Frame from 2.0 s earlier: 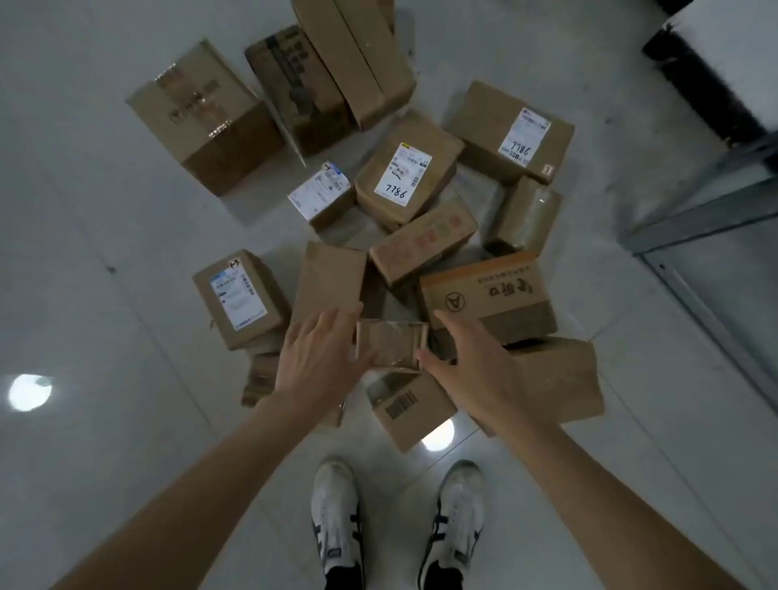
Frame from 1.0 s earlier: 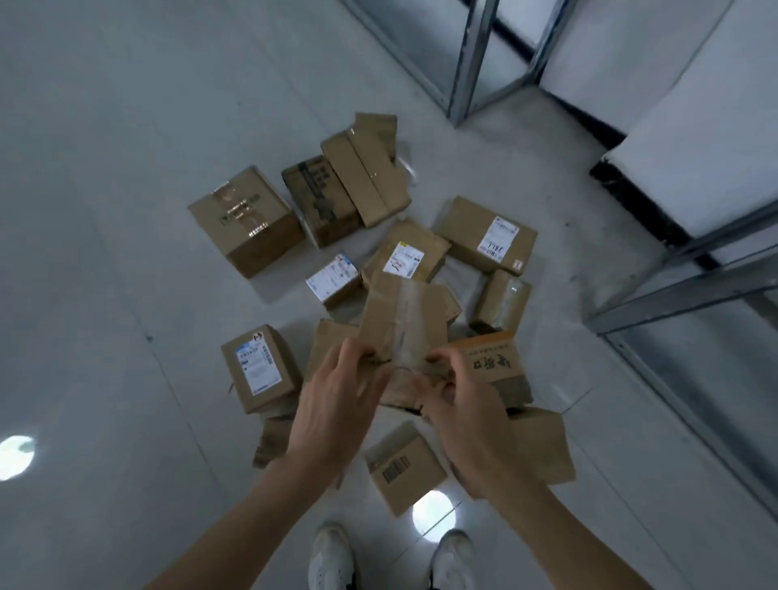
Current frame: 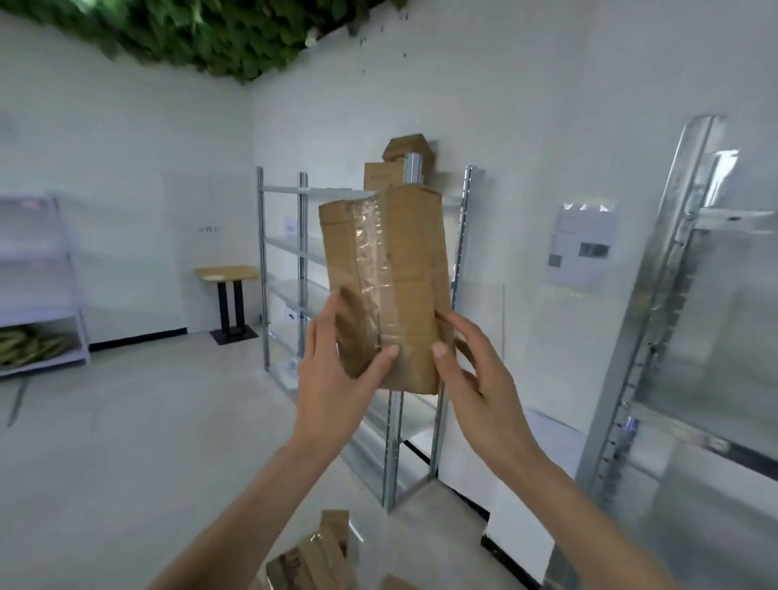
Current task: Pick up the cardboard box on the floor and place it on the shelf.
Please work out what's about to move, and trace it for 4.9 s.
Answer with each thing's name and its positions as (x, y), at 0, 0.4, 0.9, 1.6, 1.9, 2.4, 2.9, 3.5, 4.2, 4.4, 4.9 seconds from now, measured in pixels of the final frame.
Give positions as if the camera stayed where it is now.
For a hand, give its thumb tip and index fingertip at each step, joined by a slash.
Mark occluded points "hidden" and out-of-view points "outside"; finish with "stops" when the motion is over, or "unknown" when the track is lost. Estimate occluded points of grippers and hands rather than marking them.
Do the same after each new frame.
tall taped cardboard box with red print, tag 2-1: (387, 288) (384, 247) (399, 226) outside outside hidden hidden outside (735, 551) (694, 540) (654, 513)
left hand: (398, 350)/(339, 288) (407, 342)/(342, 253) (386, 283)/(349, 214) (660, 332)/(583, 248) outside/(750, 196) unknown
right hand: (438, 347)/(440, 308) (422, 324)/(473, 250) (481, 295)/(480, 249) outside outside unknown

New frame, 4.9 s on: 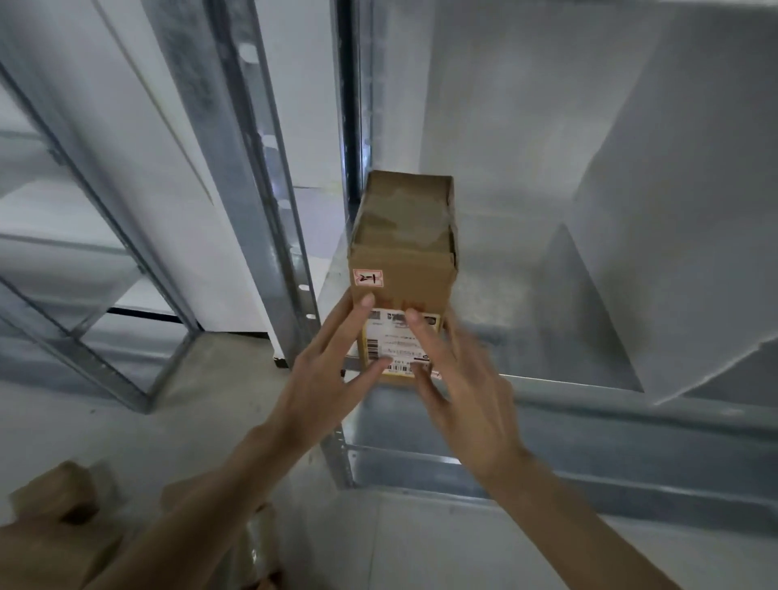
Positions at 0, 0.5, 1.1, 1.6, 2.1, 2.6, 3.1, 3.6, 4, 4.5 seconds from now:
tall taped cardboard box with red print, tag 2-1: (402, 274) (405, 267) (415, 237) (413, 235) (426, 229) stops
left hand: (384, 359)/(365, 283) (382, 359)/(374, 292) (397, 328)/(391, 262) (396, 332)/(385, 266) (270, 435)/(235, 364) unknown
right hand: (413, 368)/(415, 309) (413, 360)/(418, 313) (429, 323)/(423, 282) (425, 335)/(431, 285) (326, 450)/(333, 373) outside outside outside outside outside

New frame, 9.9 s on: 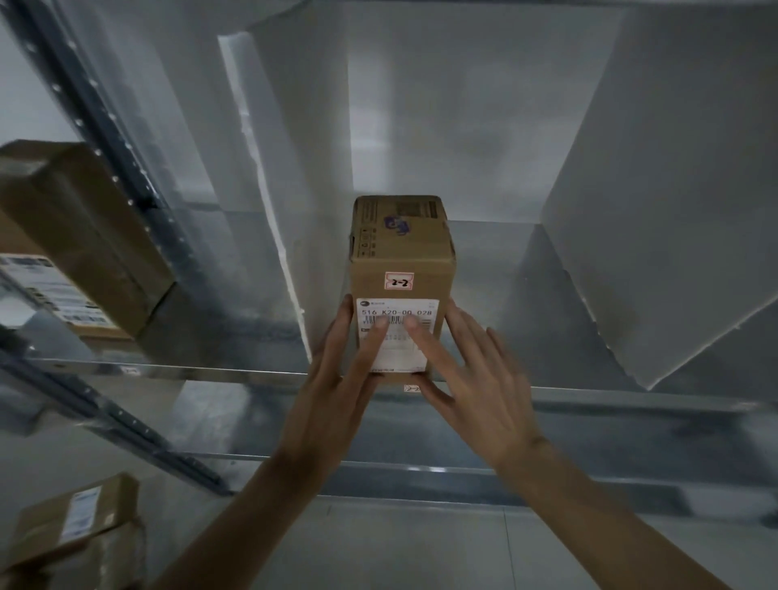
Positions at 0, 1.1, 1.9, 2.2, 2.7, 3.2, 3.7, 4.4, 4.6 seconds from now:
left hand: (382, 374)/(378, 317) (400, 365)/(381, 303) unknown
right hand: (413, 377)/(418, 311) (428, 372)/(443, 302) unknown

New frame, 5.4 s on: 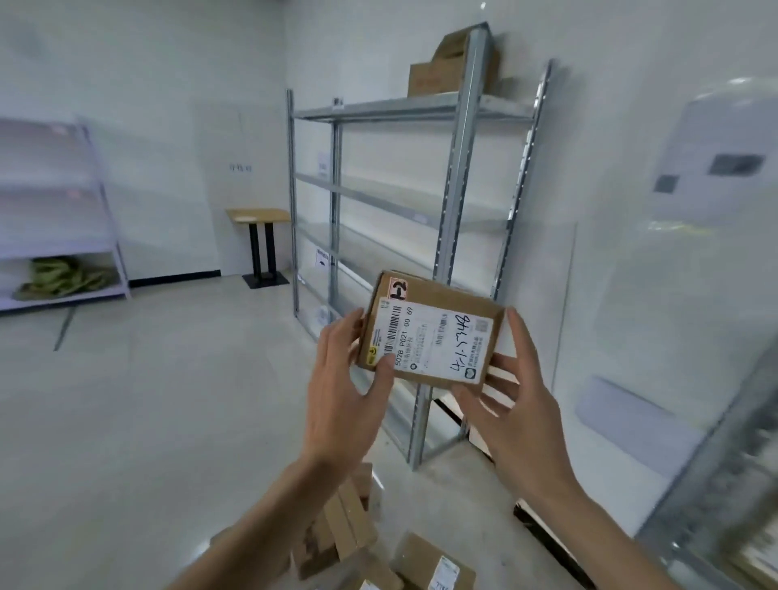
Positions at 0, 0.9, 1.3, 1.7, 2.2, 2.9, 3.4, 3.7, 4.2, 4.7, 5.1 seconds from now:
small cardboard box with barcode, tag 1-2: (429, 331) outside hidden hidden hidden hidden hidden outside outside outside outside

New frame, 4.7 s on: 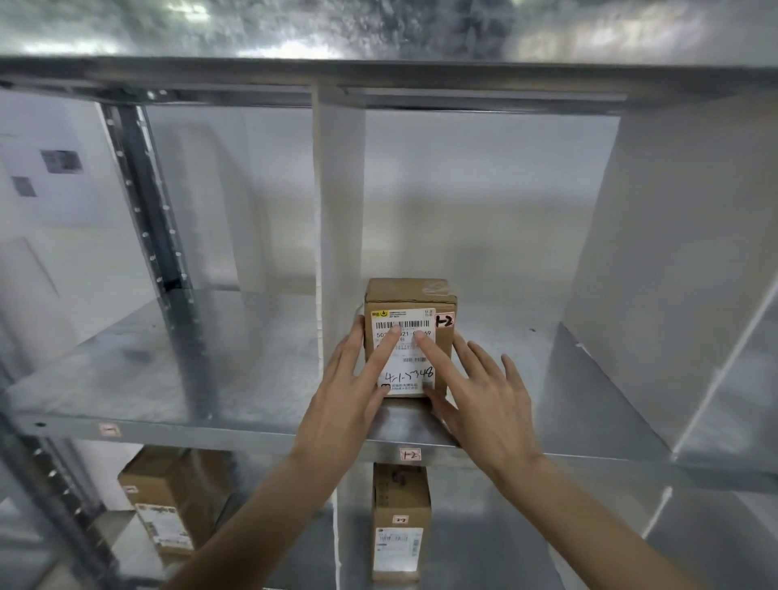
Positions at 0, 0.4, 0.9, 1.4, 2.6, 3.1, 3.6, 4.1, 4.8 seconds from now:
left hand: (392, 385)/(387, 324) (391, 388)/(387, 326) (316, 392)/(307, 329) unknown
right hand: (427, 393)/(425, 332) (430, 402)/(430, 333) (359, 375)/(367, 303) unknown

